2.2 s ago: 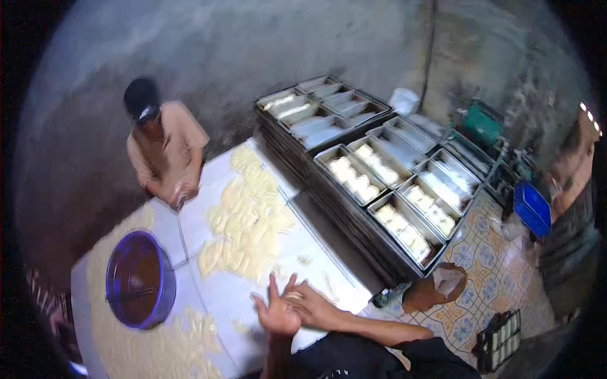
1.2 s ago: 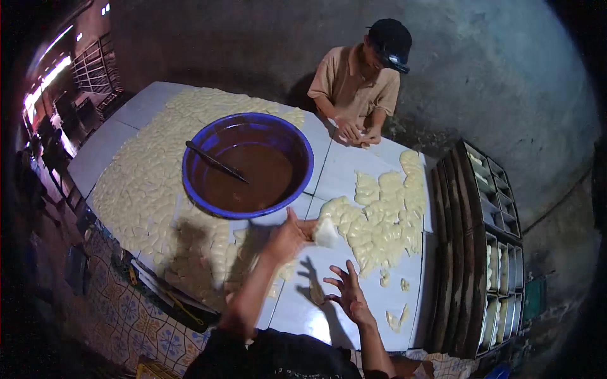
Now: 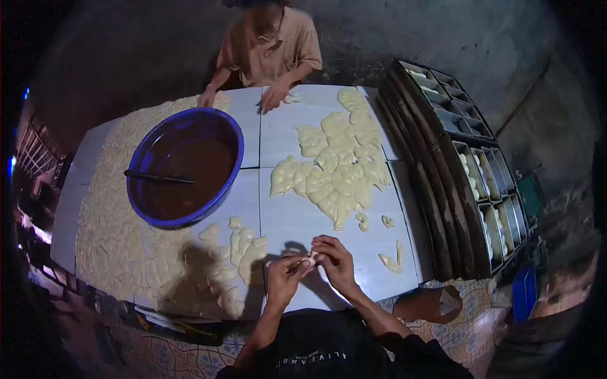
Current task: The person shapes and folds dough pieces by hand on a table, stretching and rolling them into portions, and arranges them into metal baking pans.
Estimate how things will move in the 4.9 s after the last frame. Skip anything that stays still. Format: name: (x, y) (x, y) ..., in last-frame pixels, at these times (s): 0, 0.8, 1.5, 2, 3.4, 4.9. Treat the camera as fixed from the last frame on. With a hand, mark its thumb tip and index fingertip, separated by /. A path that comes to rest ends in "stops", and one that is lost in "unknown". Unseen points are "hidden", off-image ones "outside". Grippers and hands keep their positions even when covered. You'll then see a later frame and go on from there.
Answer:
small pale dough piece: (312, 258) (329, 256) (335, 250) stops
small pale dough piece: (298, 262) (298, 262) (302, 262) (310, 266) (290, 247) (332, 255)
left hand: (308, 261)/(307, 253) (275, 257)/(268, 249) (298, 264)/(295, 254) (306, 264)/(304, 262) (296, 255)/(287, 235) (313, 258)/(315, 256)
right hand: (316, 255)/(313, 245) (335, 258)/(333, 246) (305, 265)/(302, 246) (307, 255)/(302, 243) (300, 260)/(295, 241) (352, 237)/(355, 219)

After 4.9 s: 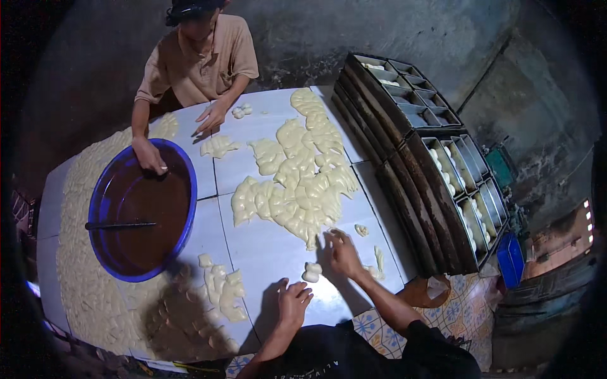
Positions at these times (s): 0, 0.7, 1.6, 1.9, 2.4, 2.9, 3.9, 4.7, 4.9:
small pale dough piece: (335, 234) (292, 284) (176, 243) (249, 263) (290, 283) (310, 302) (326, 276) stops
small pale dough piece: (361, 230) (361, 230) (361, 230) (361, 230) (361, 230) (361, 230) (333, 243) (299, 288) (298, 295)
left hand: (292, 280)/(294, 276) (297, 281)/(293, 274) (173, 212)/(182, 233) (216, 243)/(240, 247) (289, 286)/(286, 274) (307, 301)/(304, 295) (284, 288)/(284, 279) (301, 284)/(295, 279) (275, 288)/(291, 282)
right hand: (329, 251)/(328, 232) (299, 270)/(294, 263) (272, 297)/(261, 267) (271, 265)/(260, 259) (298, 277)/(295, 273) (311, 301)/(308, 287) (330, 244)/(326, 235) (310, 266)/(294, 262) (288, 299)/(276, 280)

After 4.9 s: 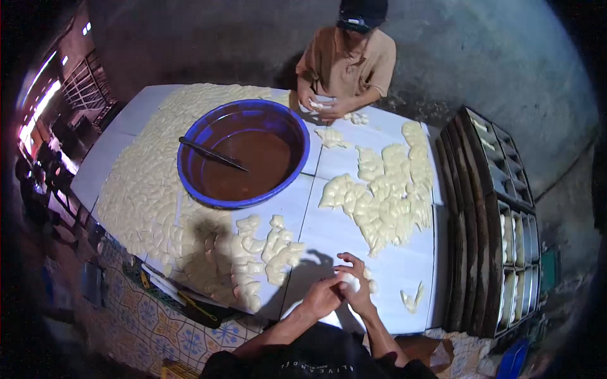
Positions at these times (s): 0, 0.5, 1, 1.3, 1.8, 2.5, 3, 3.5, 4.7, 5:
small pale dough piece: (367, 274) (367, 274) (367, 274) (367, 274) (367, 274) (367, 274) (360, 267) (416, 294) (521, 276) (521, 276)
small pale dough piece: (363, 279) (363, 279) (363, 279) (363, 279) (363, 279) (363, 279) (355, 275) (411, 296) (520, 277) (520, 277)
small pale dough piece: (372, 286) (372, 286) (372, 286) (372, 286) (372, 286) (372, 286) (389, 297) (407, 309) (517, 288) (517, 288)
small pale dough piece: (350, 283) (243, 192) (327, 241) (328, 262) (339, 285) (374, 279) (390, 293) (410, 308) (521, 286) (521, 286)
left hand: (332, 270)/(346, 273) (262, 161)/(260, 168) (300, 210)/(327, 227) (328, 259)/(326, 249) (342, 278)/(339, 278) (319, 277)/(319, 268) (298, 289)/(300, 287) (334, 290)/(335, 291) (506, 260)/(504, 251) (525, 247)/(523, 241)
right hand: (341, 282)/(336, 264) (339, 268)/(348, 239) (337, 250)/(326, 244) (332, 276)/(332, 263) (342, 288)/(340, 278) (383, 283)/(381, 272) (352, 279)/(367, 259) (443, 290)/(418, 277) (514, 303)/(509, 312) (526, 281)/(522, 276)

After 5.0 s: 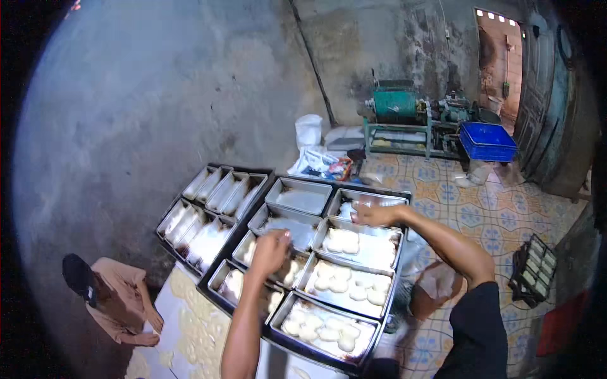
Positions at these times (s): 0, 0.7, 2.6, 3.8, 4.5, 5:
left hand: (288, 235)/(286, 228) (297, 235)/(294, 228) outside outside outside outside
right hand: (353, 216)/(352, 207) (352, 215)/(354, 202) outside outside outside outside

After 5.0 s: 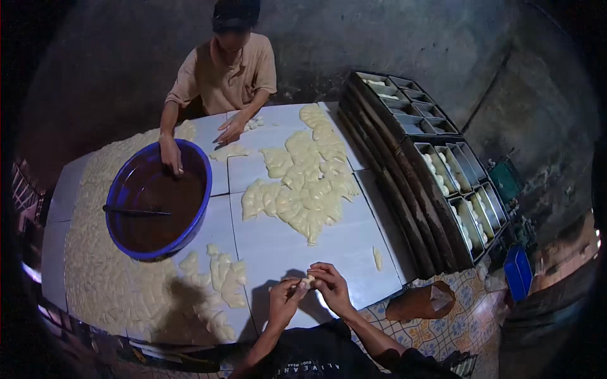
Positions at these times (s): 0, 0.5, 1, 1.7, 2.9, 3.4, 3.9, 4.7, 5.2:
short pale dough strip: (306, 281) (308, 303) (330, 267) stops
thin pale dough strip: (377, 258) (377, 258) (373, 248) (301, 269) (246, 242) (287, 267) (301, 284) (311, 239) (329, 257)
left hand: (303, 282)/(305, 281) (296, 297)/(281, 269) (260, 278)/(257, 273) (299, 273)/(296, 265) (206, 216)/(237, 223) (281, 272)/(278, 263) (301, 289)/(295, 273) (238, 272)/(223, 260) (253, 271)/(239, 261)
right hand: (312, 280)/(311, 273) (310, 299)/(301, 285) (375, 257)/(373, 243) (302, 264)/(299, 259) (269, 249)/(259, 244) (289, 267)/(284, 260) (305, 284)/(304, 263) (304, 242)/(299, 231) (227, 236)/(225, 233)

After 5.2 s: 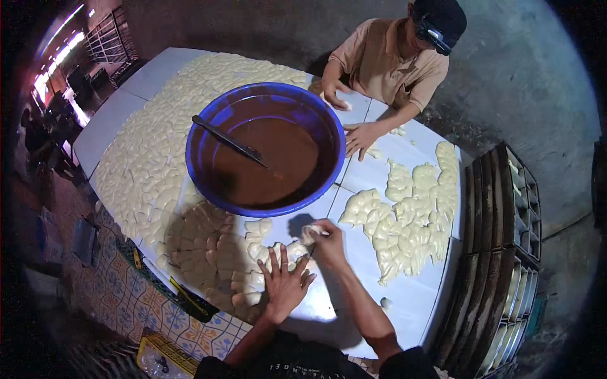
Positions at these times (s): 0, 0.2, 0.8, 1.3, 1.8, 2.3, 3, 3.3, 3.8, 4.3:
small pale dough lump: (311, 233) (397, 255) (416, 294) stops
small pale dough lump: hidden hidden (304, 264) (371, 242) (353, 252) (337, 262) stops
small pale dough lump: hidden hidden hidden (303, 266) (303, 264) (334, 311) (336, 299) (321, 287) (351, 302) (359, 310)
left hand: (314, 273)/(306, 256) (314, 273)/(308, 257) (302, 283)/(296, 263) (289, 285)/(285, 270) (287, 272)/(289, 263) (271, 270)/(272, 254) (292, 292)/(296, 283) (332, 291)/(337, 272) (347, 306)/(350, 294) (337, 299)/(352, 299)
right hand: (314, 228)/(313, 223) (408, 257)/(402, 241) (327, 269)/(327, 256) (369, 232)/(362, 230) (316, 263)/(307, 251) (346, 313)/(341, 298) (328, 313)/(328, 288) (342, 308)/(359, 284) (350, 309)/(356, 296) (350, 318)/(344, 291)

